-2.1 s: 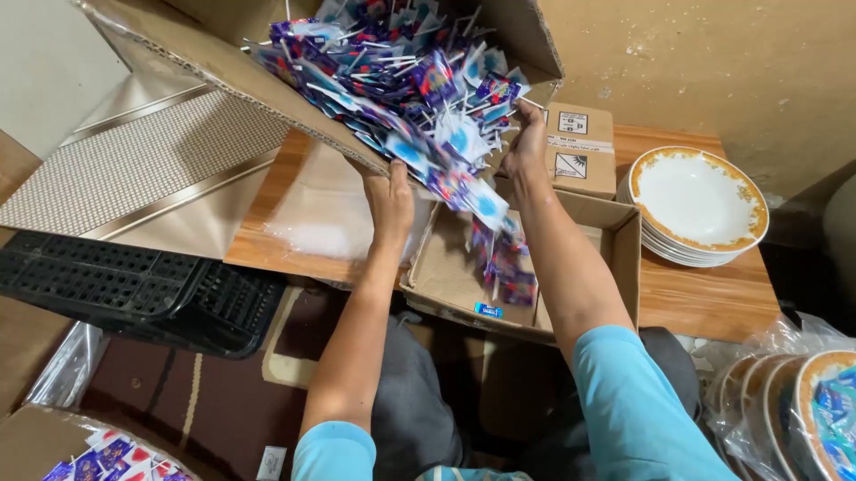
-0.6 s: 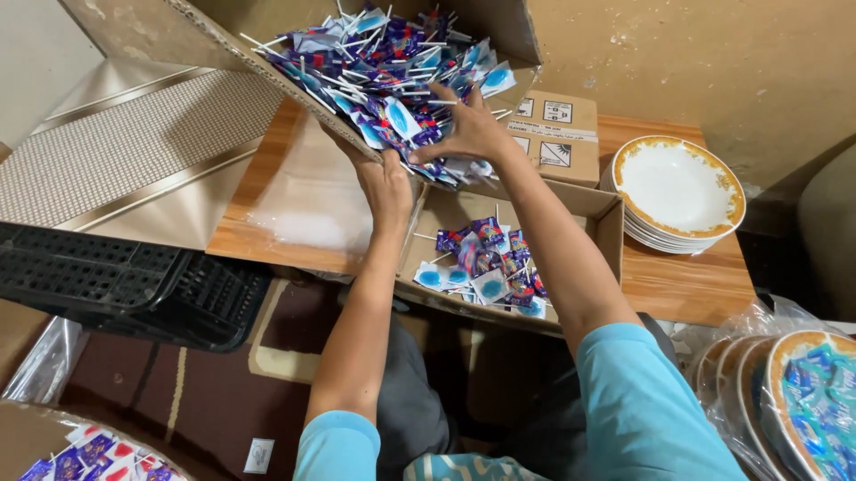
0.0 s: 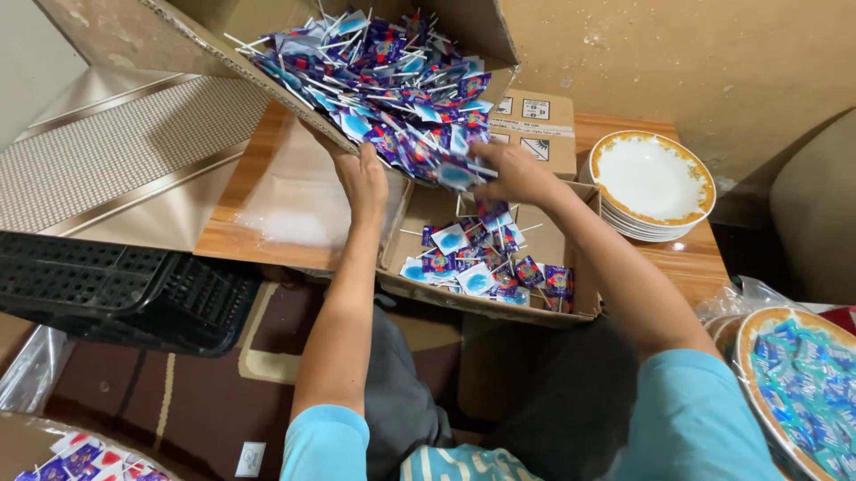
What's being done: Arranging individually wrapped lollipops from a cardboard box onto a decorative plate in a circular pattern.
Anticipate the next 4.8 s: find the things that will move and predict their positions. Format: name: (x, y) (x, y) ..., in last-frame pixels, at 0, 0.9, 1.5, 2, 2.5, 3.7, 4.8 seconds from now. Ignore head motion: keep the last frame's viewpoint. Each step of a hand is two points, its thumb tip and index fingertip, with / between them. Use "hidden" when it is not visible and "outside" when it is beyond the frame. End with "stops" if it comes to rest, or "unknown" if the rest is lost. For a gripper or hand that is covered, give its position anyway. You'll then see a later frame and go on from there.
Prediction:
large cardboard box with pink markings: (328, 47) (303, 7) (344, 41) (335, 37) (335, 31) (346, 51) (344, 39)
left hand: (363, 150)/(318, 110) (360, 153)/(314, 115) (372, 145)/(313, 107) (370, 146)/(310, 105) (367, 147)/(338, 117) (370, 146)/(306, 102) (380, 139)/(317, 99)
right hand: (476, 198)/(468, 166) (410, 136)/(431, 56) (460, 182)/(446, 136) (521, 231)/(495, 198) (379, 160)/(381, 113) (510, 157)/(506, 140) (418, 157)/(407, 104)

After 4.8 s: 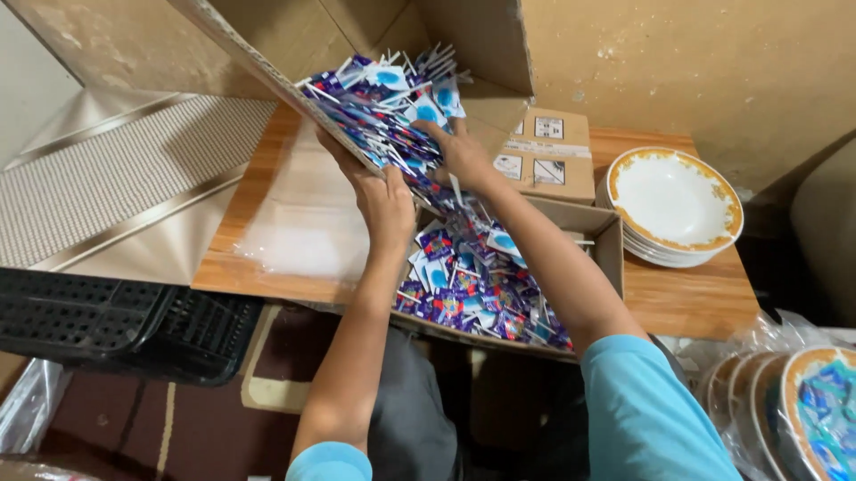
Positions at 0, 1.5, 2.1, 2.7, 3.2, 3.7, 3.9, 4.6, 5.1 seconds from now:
large cardboard box with pink markings: (348, 64) (321, 51) (332, 63) (343, 73) (336, 63) (333, 56) (332, 60) (339, 74) (325, 53)
pile of blue and purple wrapped lollipops: (391, 120) (389, 129) (395, 124) (402, 136) (400, 134) (389, 127) (388, 119) (394, 128) (390, 130)
left hand: (387, 167)/(320, 128) (366, 161)/(301, 132) (367, 165)/(297, 127) (370, 169)/(294, 126) (374, 168)/(301, 126) (377, 173)/(308, 130) (374, 165)/(304, 125) (371, 166)/(295, 122) (369, 171)/(297, 129)
right hand: (425, 177)/(413, 123) (386, 194)/(385, 129) (419, 178)/(405, 143) (508, 206)/(502, 185) (536, 238)/(524, 210) (402, 193)/(400, 126) (414, 181)/(407, 136) (522, 240)/(513, 204) (488, 203)/(481, 168)

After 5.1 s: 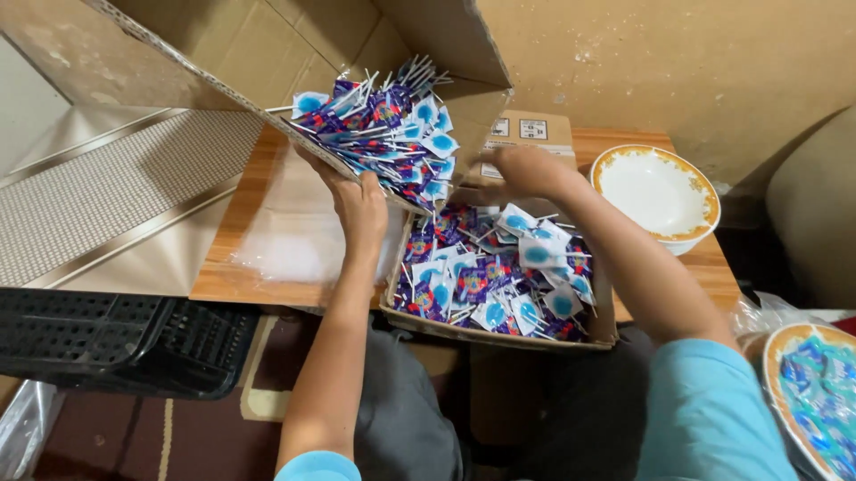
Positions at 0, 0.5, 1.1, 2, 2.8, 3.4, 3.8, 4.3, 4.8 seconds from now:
large cardboard box with pink markings: (321, 67) (281, 44) (321, 68) (341, 86) (329, 69) (320, 72) (341, 77) (354, 87) (349, 92)
pile of blue and purple wrapped lollipops: (385, 136) (376, 142) (386, 149) (401, 152) (495, 273) stops
left hand: (365, 176)/(296, 139) (357, 176)/(298, 146) (370, 174)/(304, 139) (365, 170)/(298, 131) (364, 168)/(299, 138) (362, 168)/(298, 144) (375, 173)/(309, 142) (373, 170)/(313, 144) (372, 174)/(322, 151)
right hand: (479, 204)/(471, 170) (382, 102)/(394, 81) (408, 203)/(389, 127) (468, 189)/(450, 171) (478, 236)/(465, 195) (381, 186)/(375, 151) (403, 190)/(386, 146) (483, 224)/(460, 188) (494, 272)/(486, 226)

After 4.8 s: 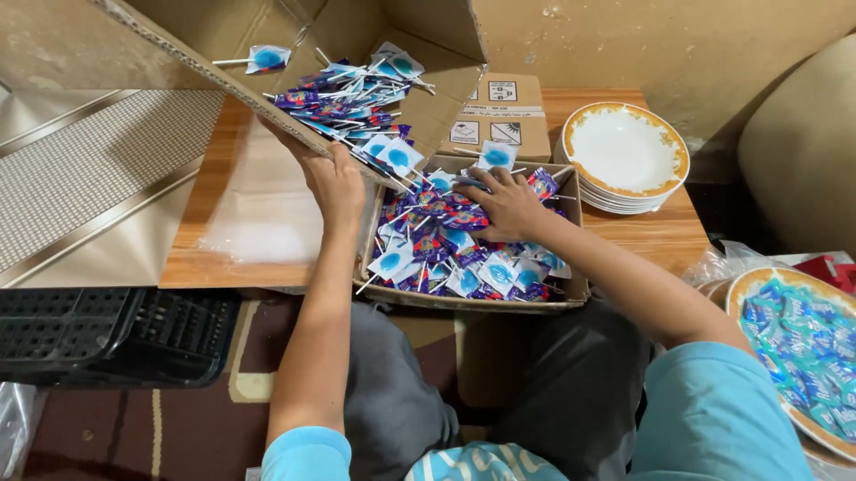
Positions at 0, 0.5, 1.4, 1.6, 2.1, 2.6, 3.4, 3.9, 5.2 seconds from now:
large cardboard box with pink markings: (301, 51) (292, 47) (286, 50) (288, 54) (292, 53) (279, 18) (254, 36) (288, 49) (259, 56)
left hand: (333, 139)/(279, 117) (330, 146)/(285, 119) (323, 141)/(249, 111) (327, 142)/(248, 112) (331, 147)/(259, 115) (341, 149)/(282, 133) (326, 151)/(266, 128) (329, 143)/(260, 109) (328, 161)/(262, 137)
right hand: (467, 235)/(457, 188) (464, 233)/(462, 184) (411, 244)/(400, 224) (412, 262)/(398, 234) (439, 232)/(430, 205) (360, 128)/(349, 46) (382, 127)/(357, 107) (466, 144)/(440, 122) (514, 210)/(472, 211)

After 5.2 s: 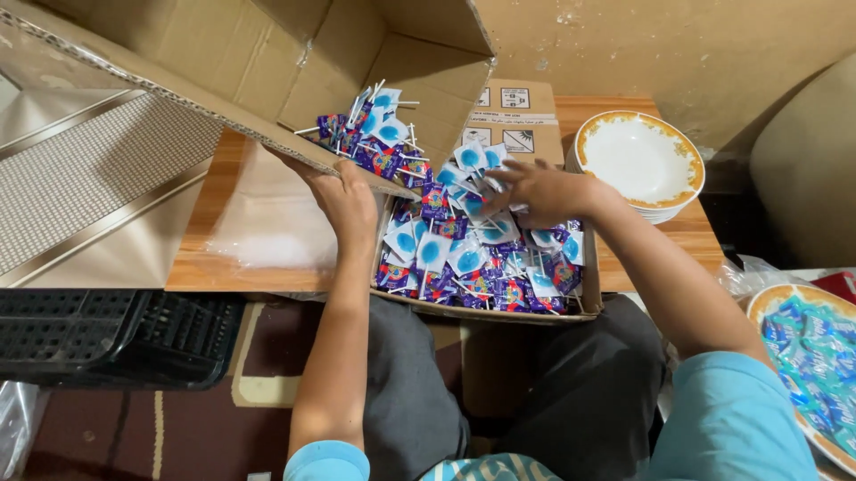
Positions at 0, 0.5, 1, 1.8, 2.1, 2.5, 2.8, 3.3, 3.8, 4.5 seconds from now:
large cardboard box with pink markings: (274, 60) (257, 44) (258, 63) (329, 54) (326, 57) (259, 68) (217, 79) (181, 88) (119, 94) outside
left hand: (340, 165)/(275, 141) (349, 178)/(313, 156) (354, 188)/(325, 173) (358, 162)/(315, 133) (354, 152)/(297, 131) (331, 166)/(274, 156) (319, 175)/(253, 166) (324, 171)/(262, 161) (157, 180)/(75, 199) outside
right hand: (525, 218)/(482, 218) (326, 138)/(329, 104) (372, 162)/(356, 127) (476, 172)/(442, 167) (507, 191)/(466, 189) (494, 224)/(468, 190) (480, 247)/(466, 195) (437, 140)/(443, 109) (365, 123)/(364, 121) outside

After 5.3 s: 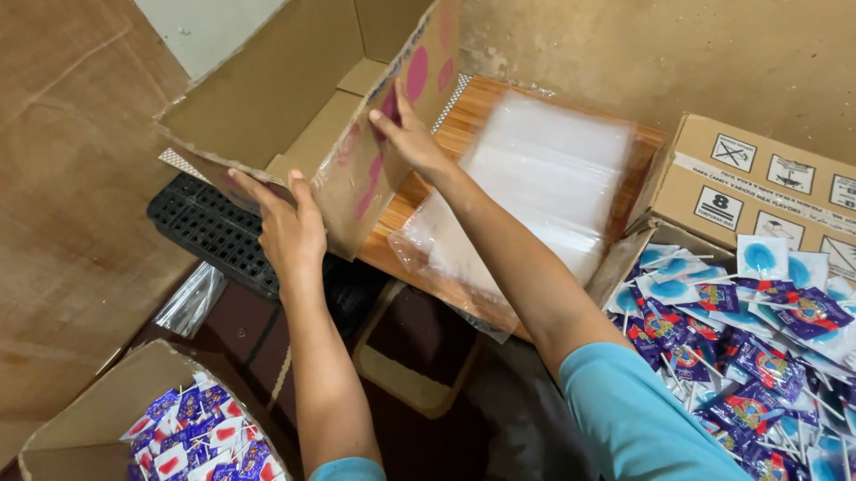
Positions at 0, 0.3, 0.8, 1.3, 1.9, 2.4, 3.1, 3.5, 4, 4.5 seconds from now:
large cardboard box with pink markings: (328, 114) (317, 102) (505, 178) stops
shallow open cardboard box: (736, 361) (736, 361) (736, 361) (736, 361) (736, 361) (756, 392) (757, 398) (809, 435) stops
pile of blue and purple wrapped lollipops: (736, 354) (736, 354) (736, 354) (754, 392) (769, 400) (771, 402) (753, 396) (798, 427) (801, 440) (817, 450)
left hand: (291, 174)/(229, 170) (307, 152)/(242, 144) (403, 217)/(353, 161) (633, 443)/(680, 351) (691, 330)/(669, 270) (626, 326)/(651, 266) (665, 252)/(651, 213) (765, 326)/(780, 286) (787, 369)/(790, 324) (792, 463)/(804, 386)
right hand: (371, 110)/(399, 75) (381, 144)/(387, 87) (539, 158)/(523, 128) (805, 308)/(798, 262) outside outside outside (809, 345)/(790, 301) (831, 364)/(811, 318) outside/(847, 317)

